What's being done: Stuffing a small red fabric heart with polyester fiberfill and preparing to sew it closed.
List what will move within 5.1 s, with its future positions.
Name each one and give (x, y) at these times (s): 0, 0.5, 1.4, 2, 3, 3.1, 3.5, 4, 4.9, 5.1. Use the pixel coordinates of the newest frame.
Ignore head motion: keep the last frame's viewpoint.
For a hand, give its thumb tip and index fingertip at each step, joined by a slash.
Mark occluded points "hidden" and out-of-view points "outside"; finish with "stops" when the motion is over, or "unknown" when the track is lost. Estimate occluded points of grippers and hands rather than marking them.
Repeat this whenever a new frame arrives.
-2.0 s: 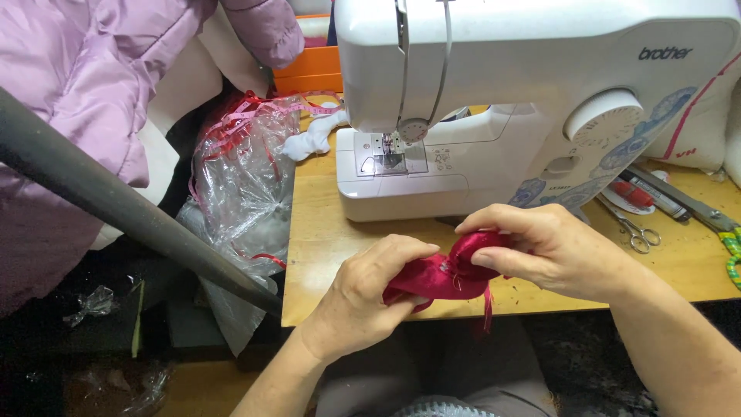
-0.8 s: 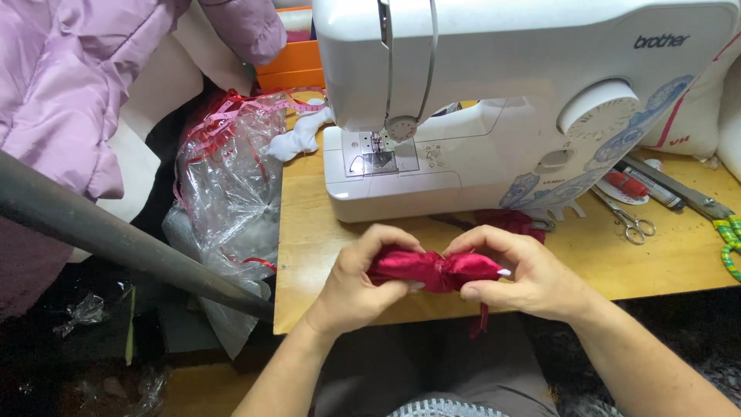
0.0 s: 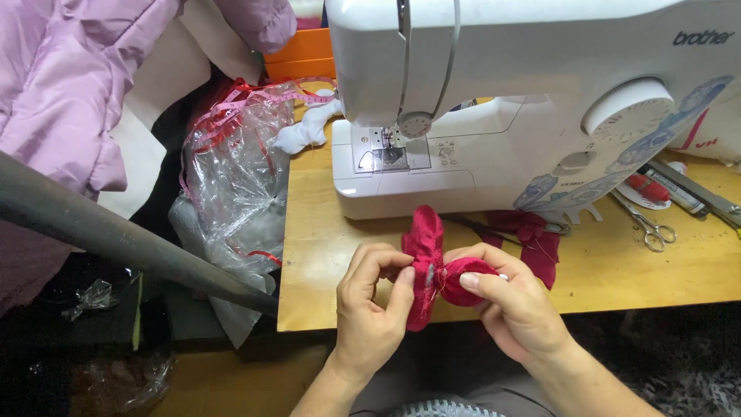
red velvet plush body: (424, 262) (426, 256) (430, 261) (433, 260) (439, 287) (440, 284) (441, 276) (456, 257) (407, 243) (407, 243)
round red plush head with white ears: (468, 281) (461, 303) (461, 309) (470, 296) (496, 291) (495, 290) (500, 281) (513, 234) (527, 216) (547, 213)
left hand: (410, 274)/(411, 267) (422, 284)/(424, 284) (420, 282)/(419, 287) (433, 291)/(432, 294) (458, 309)/(456, 256) (457, 306)/(454, 255) (460, 299)/(452, 255) (476, 270)/(458, 237) (523, 235)/(519, 217) (531, 226)/(533, 222)
right hand: (462, 280)/(446, 270) (456, 303)/(446, 289) (450, 314)/(443, 296) (448, 292)/(459, 283) (470, 286)/(483, 264) (469, 283)/(482, 266) (487, 293)/(479, 268) (497, 239)/(503, 218) (523, 215)/(502, 199) (539, 209)/(513, 195)

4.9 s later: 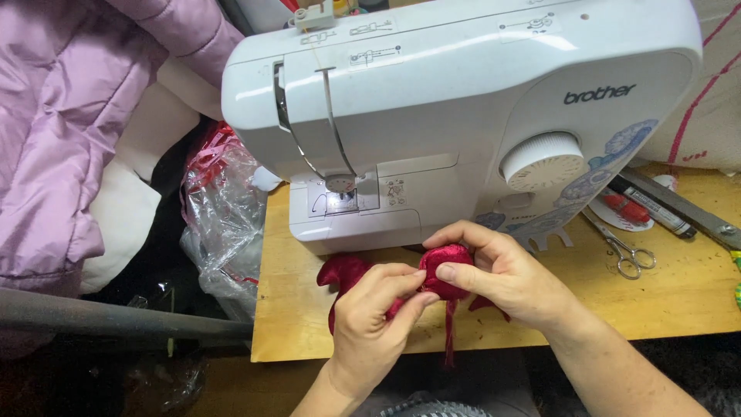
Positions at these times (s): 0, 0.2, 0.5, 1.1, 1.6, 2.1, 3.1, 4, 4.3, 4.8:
red velvet plush body: (345, 283) (345, 283) (345, 283) (345, 283) (345, 283) (353, 308) (339, 285) (323, 291) (332, 287) (333, 291)
round red plush head with white ears: (447, 270) (462, 269) (466, 262) (428, 271) (355, 342) (317, 305) (323, 323) (322, 328) (311, 330) (322, 327)
left hand: (433, 294)/(426, 278) (438, 287)/(439, 283) (437, 282)/(432, 275) (433, 315)/(406, 283) (359, 350)/(366, 335) (332, 310)/(332, 284) (337, 330)/(336, 301) (326, 334)/(328, 298) (328, 337)/(317, 308) (343, 330)/(337, 311)
right hand: (440, 270)/(427, 251) (451, 266)/(434, 248) (471, 276)/(459, 221) (437, 296)/(422, 275) (382, 343)/(381, 334) (366, 319)/(371, 284) (359, 291)/(363, 301) (343, 326)/(344, 332) (353, 320)/(354, 324) (349, 328)/(351, 332)

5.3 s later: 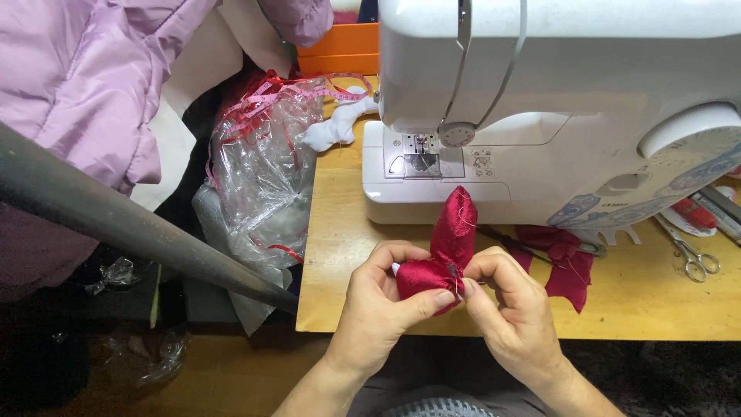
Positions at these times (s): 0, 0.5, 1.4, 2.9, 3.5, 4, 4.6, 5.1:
red velvet plush body: (454, 241) (452, 243) (465, 233) (459, 227) (473, 275) (474, 272) (482, 275) (483, 284)
round red plush head with white ears: (424, 281) (423, 287) (426, 273) (421, 267) (417, 271) (423, 270) (426, 275) (433, 276)
left hand: (448, 294)/(426, 258) (453, 292)/(447, 281) (449, 276)/(445, 257) (440, 278)/(435, 258) (443, 284)/(434, 260) (435, 285)/(432, 248) (436, 293)/(444, 269) (447, 291)/(452, 263)
right hand: (465, 283)/(463, 287) (463, 290)/(463, 296) (473, 277)/(474, 283) (460, 277)/(462, 282) (478, 300)/(472, 247) (466, 305)/(458, 262) (476, 298)/(468, 272) (474, 301)/(473, 281)

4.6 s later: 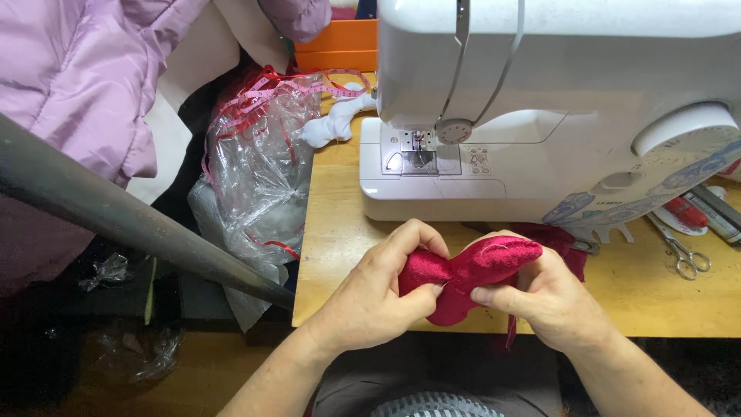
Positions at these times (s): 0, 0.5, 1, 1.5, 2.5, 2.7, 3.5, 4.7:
red velvet plush body: (477, 271) (477, 279) (476, 289) (474, 287) (450, 240) (467, 230) (456, 231) (467, 244)
round red plush head with white ears: (421, 271) (428, 272) (450, 241) (467, 232) (498, 283) (504, 292) (489, 285) (499, 287)
left hand: (431, 290)/(439, 266) (442, 287)/(447, 259) (459, 261)/(440, 215) (456, 251)/(462, 201) (503, 305)/(517, 297) (473, 329)/(477, 315) (458, 268)/(477, 259) (460, 279)/(463, 280)
right hand: (471, 294)/(463, 269) (468, 297)/(468, 278) (484, 286)/(469, 265) (487, 279)/(480, 255) (517, 305)/(502, 265) (522, 311)/(515, 266) (513, 294)/(494, 260) (494, 292)/(493, 263)

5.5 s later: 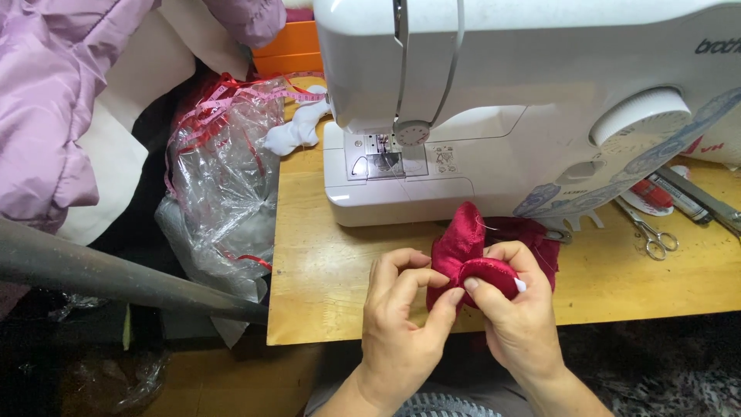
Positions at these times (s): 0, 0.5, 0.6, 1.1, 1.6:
red velvet plush body: (454, 253) (463, 254) (463, 254) (473, 250) (475, 278)
round red plush head with white ears: (489, 279) (497, 285) (496, 287) (505, 284) (528, 282)
left hand: (453, 288)/(444, 281) (457, 284)/(452, 283) (456, 284)/(451, 287) (470, 291)/(466, 291) (451, 276)/(442, 235)
right hand: (468, 280)/(487, 267) (475, 286)/(496, 270) (473, 289)/(495, 272) (479, 282)/(504, 273) (501, 287)/(515, 266)

